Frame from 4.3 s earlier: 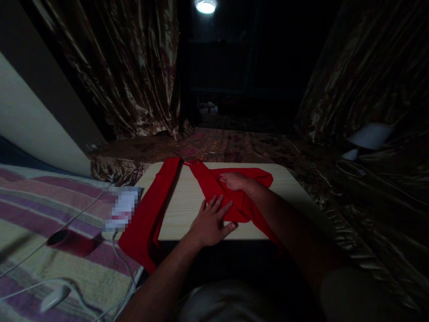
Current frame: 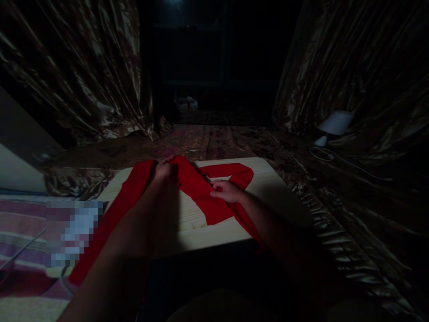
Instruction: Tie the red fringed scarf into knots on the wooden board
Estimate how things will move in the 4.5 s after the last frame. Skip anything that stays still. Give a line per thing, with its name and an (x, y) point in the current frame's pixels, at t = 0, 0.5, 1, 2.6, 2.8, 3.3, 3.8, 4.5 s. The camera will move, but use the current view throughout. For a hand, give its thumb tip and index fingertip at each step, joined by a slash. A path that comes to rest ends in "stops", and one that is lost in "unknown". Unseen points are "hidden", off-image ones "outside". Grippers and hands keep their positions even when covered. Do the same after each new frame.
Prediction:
red fringed scarf: (208, 194) (207, 195) (229, 189) (235, 191) (235, 190) (237, 192) (224, 203) (224, 203)
right hand: (209, 195)/(213, 194) (208, 195)/(214, 195) (243, 193)/(242, 189) unknown

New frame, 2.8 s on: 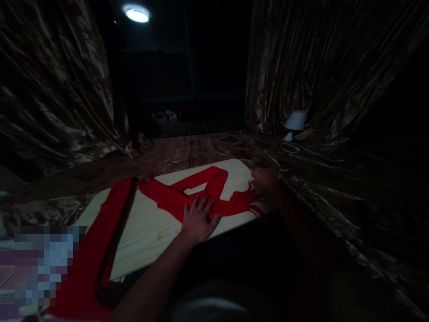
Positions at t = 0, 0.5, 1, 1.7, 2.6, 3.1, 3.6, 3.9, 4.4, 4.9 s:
red fringed scarf: (213, 191) (215, 192) (203, 204) (203, 204) (203, 204) (201, 204) (200, 205) (200, 205) (191, 206) (184, 208)
left hand: (219, 214)/(214, 199) (213, 211)/(212, 197) (185, 205)/(185, 196) (158, 212)/(159, 205) (188, 182)/(191, 181) (181, 171)/(181, 173) unknown
right hand: (252, 185)/(249, 181) (234, 210)/(233, 199) (243, 182)/(240, 181) (250, 178)/(247, 179) (249, 179)/(248, 181) (249, 179)/(248, 181) (249, 179)/(248, 181) (237, 181)/(236, 184) (196, 200)/(190, 201) (185, 218)/(187, 201)

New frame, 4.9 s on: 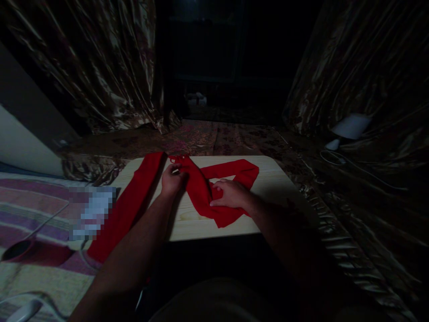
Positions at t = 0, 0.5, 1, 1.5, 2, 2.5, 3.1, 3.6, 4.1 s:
red fringed scarf: (208, 195) (211, 188) (225, 185) (226, 186) (222, 189) (222, 191) (221, 192) (228, 189) (230, 188)
left hand: (187, 172)/(182, 166) (179, 175)/(180, 171) (193, 177)/(193, 178) (203, 186)/(203, 180) (207, 189)/(206, 184) (208, 185)/(208, 170) (205, 179)/(205, 180) (188, 172)/(187, 173) (181, 172)/(182, 173)
right hand: (210, 206)/(212, 189) (209, 195)/(217, 181) (231, 172)/(229, 176) (233, 186)/(231, 182) (229, 183)/(225, 178) (225, 179)/(218, 168) (221, 181)/(214, 171) (259, 160)/(256, 151) (265, 172)/(268, 167)

